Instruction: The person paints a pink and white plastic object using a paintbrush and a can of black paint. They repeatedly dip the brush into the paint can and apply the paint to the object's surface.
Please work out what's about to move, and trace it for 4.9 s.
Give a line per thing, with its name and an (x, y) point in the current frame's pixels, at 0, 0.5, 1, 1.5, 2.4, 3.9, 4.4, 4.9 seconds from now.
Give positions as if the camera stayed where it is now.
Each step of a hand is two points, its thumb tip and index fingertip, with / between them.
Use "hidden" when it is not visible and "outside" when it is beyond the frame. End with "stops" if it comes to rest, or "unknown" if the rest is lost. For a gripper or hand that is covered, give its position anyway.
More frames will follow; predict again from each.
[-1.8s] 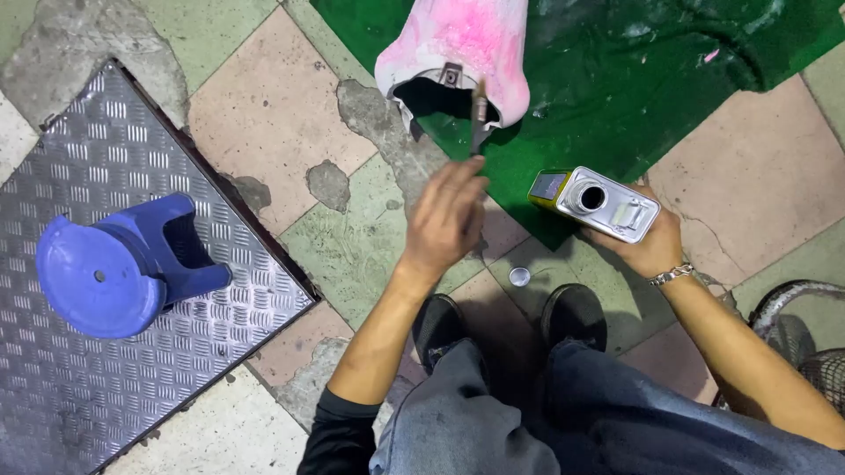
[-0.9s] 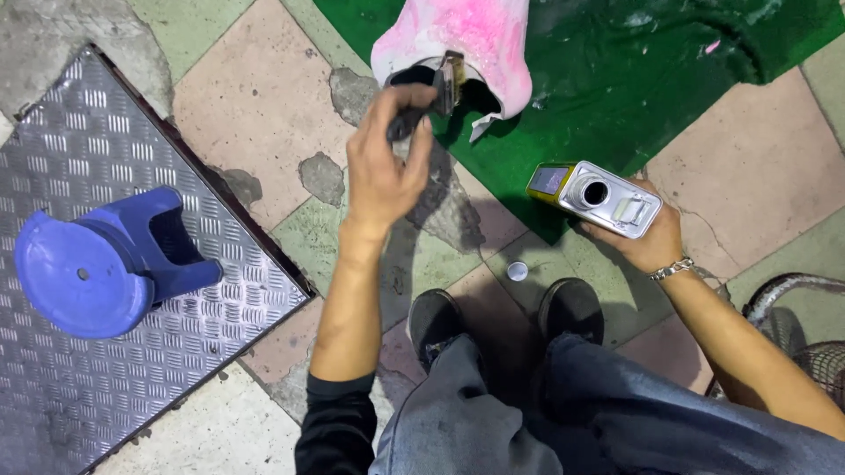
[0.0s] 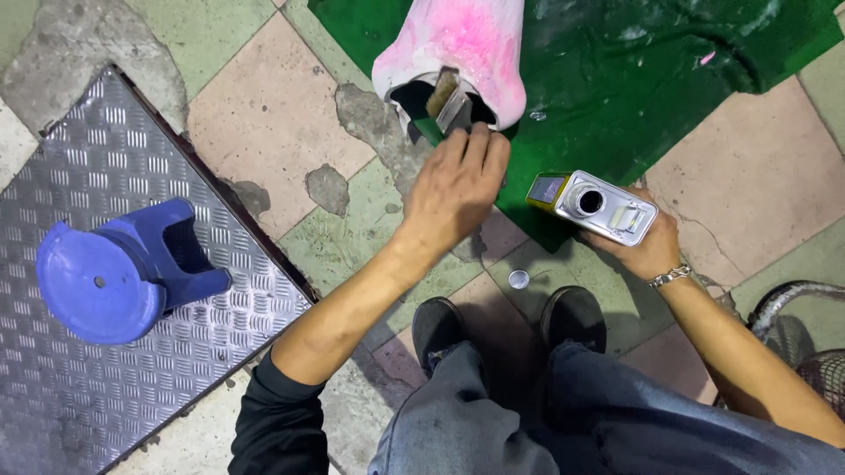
black-handled paintbrush: (456, 116) (433, 92) (452, 98) (454, 176) (458, 201) (459, 205) (455, 193) (461, 153)
rectangular metal can with yellow label: (594, 206) (593, 206) (595, 206) (597, 207) (572, 203) (564, 205) (573, 191) (594, 196)
left hand: (491, 151)/(492, 147) (434, 113)/(444, 88) (462, 149)/(472, 138) (449, 196)/(446, 189) (431, 205)/(433, 195) (435, 209)/(436, 198) (420, 201)/(424, 189) (452, 160)/(442, 157)

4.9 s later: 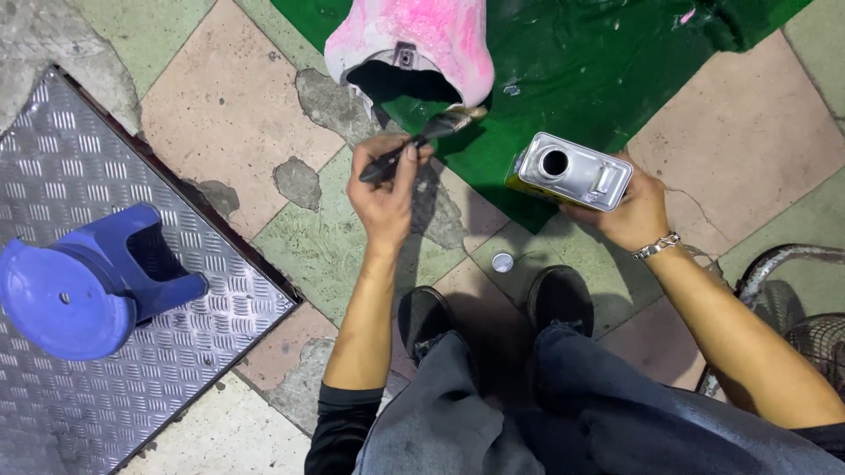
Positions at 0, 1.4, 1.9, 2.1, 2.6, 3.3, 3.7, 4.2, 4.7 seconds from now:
black-handled paintbrush: (422, 139) (477, 149) (482, 143) (501, 161) (458, 131) (478, 129) (480, 127) (420, 144) (411, 180)
rectangular metal can with yellow label: (570, 173) (579, 180) (580, 185) stops
left hand: (413, 146)/(402, 144) (498, 178)/(500, 176) (495, 169)/(501, 166) (515, 199)/(519, 190) (452, 149)/(451, 139) (492, 157)/(493, 141) (493, 153)/(493, 141) (395, 160)/(398, 156) (394, 194)/(394, 191)

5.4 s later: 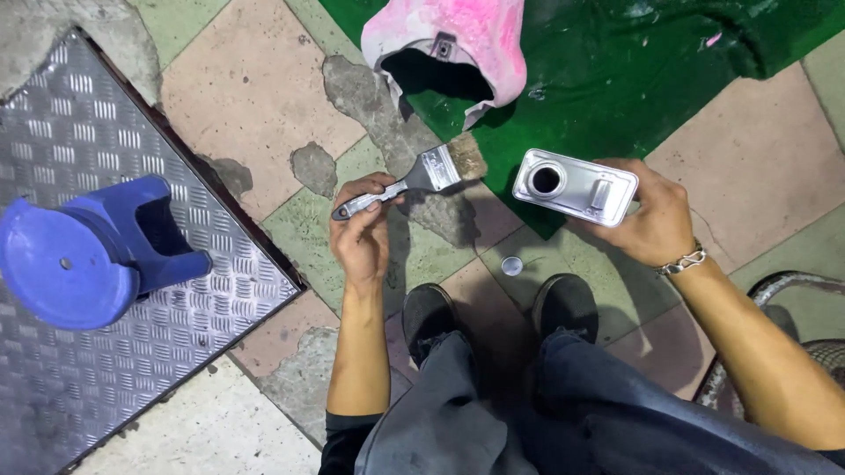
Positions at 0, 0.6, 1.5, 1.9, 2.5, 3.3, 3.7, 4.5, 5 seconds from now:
black-handled paintbrush: (412, 179) (396, 186) (415, 194) (415, 191) (384, 83) (428, 88) (411, 90) (453, 91) (417, 95)
rectangular metal can with yellow label: (576, 187) (558, 177) (550, 183) (554, 179) (554, 163) (572, 171) (575, 172) stops
left hand: (377, 204)/(378, 190) (365, 206)/(367, 192) (384, 208)/(387, 197) (380, 207)/(382, 194) (368, 116)/(373, 100) (419, 128)/(431, 117) (401, 127)/(413, 116) (496, 136)/(486, 126) (421, 133)/(412, 116)
right hand: (578, 215)/(600, 165) (574, 210)/(594, 153) (579, 220)/(595, 158) (580, 214)/(597, 151) (557, 199)/(585, 155) (568, 208)/(601, 162) (570, 206)/(603, 160) (573, 208)/(607, 163) (575, 207)/(610, 161)

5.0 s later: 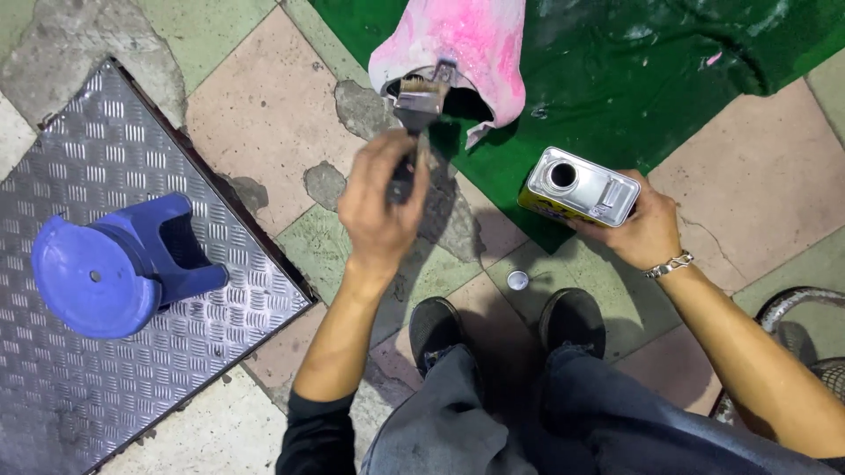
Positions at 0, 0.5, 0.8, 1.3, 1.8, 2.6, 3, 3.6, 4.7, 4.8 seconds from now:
black-handled paintbrush: (415, 121) (414, 115) (380, 124) (329, 144) (379, 152) (391, 147) (392, 158) (356, 143) (487, 187) (485, 148)
rectangular metal can with yellow label: (580, 189) (580, 189) (583, 197) (583, 207) (583, 206) (584, 208) (583, 208) (584, 207) (569, 212) (581, 215)
left hand: (419, 157)/(410, 141) (421, 137)/(413, 130) (365, 138)/(366, 136) (308, 166)/(313, 159) (368, 168)/(369, 166) (379, 156)/(383, 155) (380, 167)/(383, 166) (345, 151)/(348, 147) (489, 196)/(498, 181) (496, 177)/(499, 160)
right hand: (574, 224)/(608, 179) (574, 224)/(610, 180) (576, 231)/(610, 185) (575, 239)/(606, 182) (572, 234)/(605, 183) (570, 233)/(603, 184) (569, 234)/(602, 183) (569, 235)/(602, 187) (558, 242)/(594, 201) (570, 244)/(608, 204)

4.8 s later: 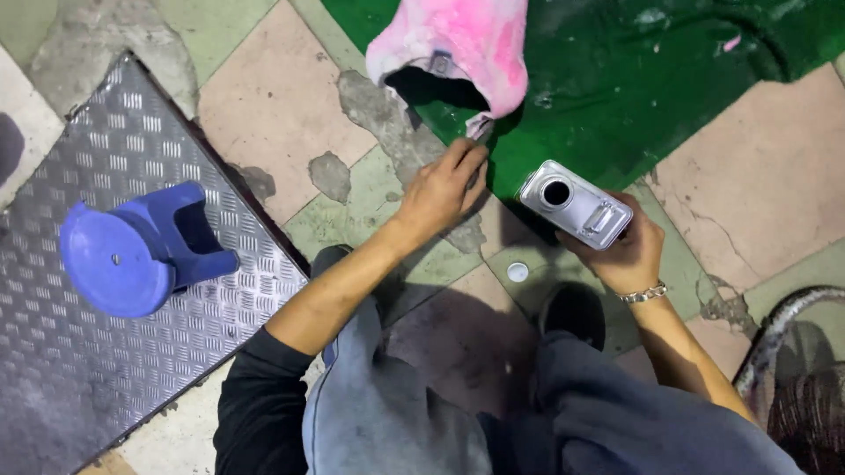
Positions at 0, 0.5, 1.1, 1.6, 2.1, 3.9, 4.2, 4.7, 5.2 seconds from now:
black-handled paintbrush: (475, 139) (488, 142) (510, 151) (422, 197) (246, 123) hidden outside outside outside
rectangular metal can with yellow label: (576, 206) (601, 208) (596, 204) (593, 216) (524, 216) (350, 151) (328, 156) (328, 167) (325, 136)
left hand: (486, 168)/(488, 151) (494, 179)/(497, 164) (510, 179)/(520, 168) (420, 208)/(415, 204) (221, 130)/(220, 124) unknown
right hand: (563, 235)/(603, 195) (586, 234)/(628, 195) (585, 232)/(624, 191) (580, 251)/(619, 209) (504, 260)/(555, 214) (357, 178)/(378, 131) (311, 182)/(359, 138) (309, 196)/(355, 163) (310, 163)/(349, 129)

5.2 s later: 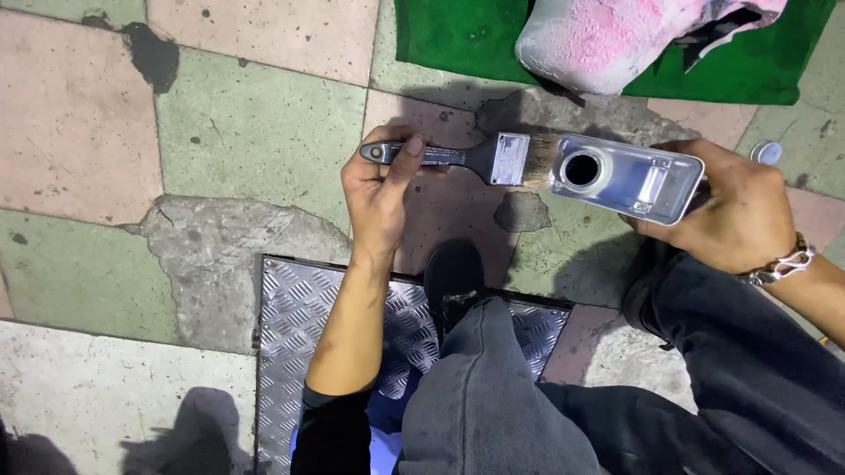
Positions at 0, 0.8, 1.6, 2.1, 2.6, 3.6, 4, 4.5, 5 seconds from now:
black-handled paintbrush: (459, 157) (475, 154) (478, 148) (484, 133) outside hidden hidden hidden hidden
rectangular metal can with yellow label: (626, 179) (622, 183) (628, 181) (627, 169) (600, 181) (605, 186) stops
left hand: (418, 146)/(419, 136) (433, 140)/(435, 129) (432, 134)/(437, 126) (426, 115)/(440, 113) outside outside (513, 22)/(501, 44) outside outside
right hand: (636, 216)/(661, 154) (642, 228)/(675, 157) (651, 229)/(684, 158) (633, 214)/(666, 151) (605, 215)/(631, 164) (607, 222)/(625, 161) stops

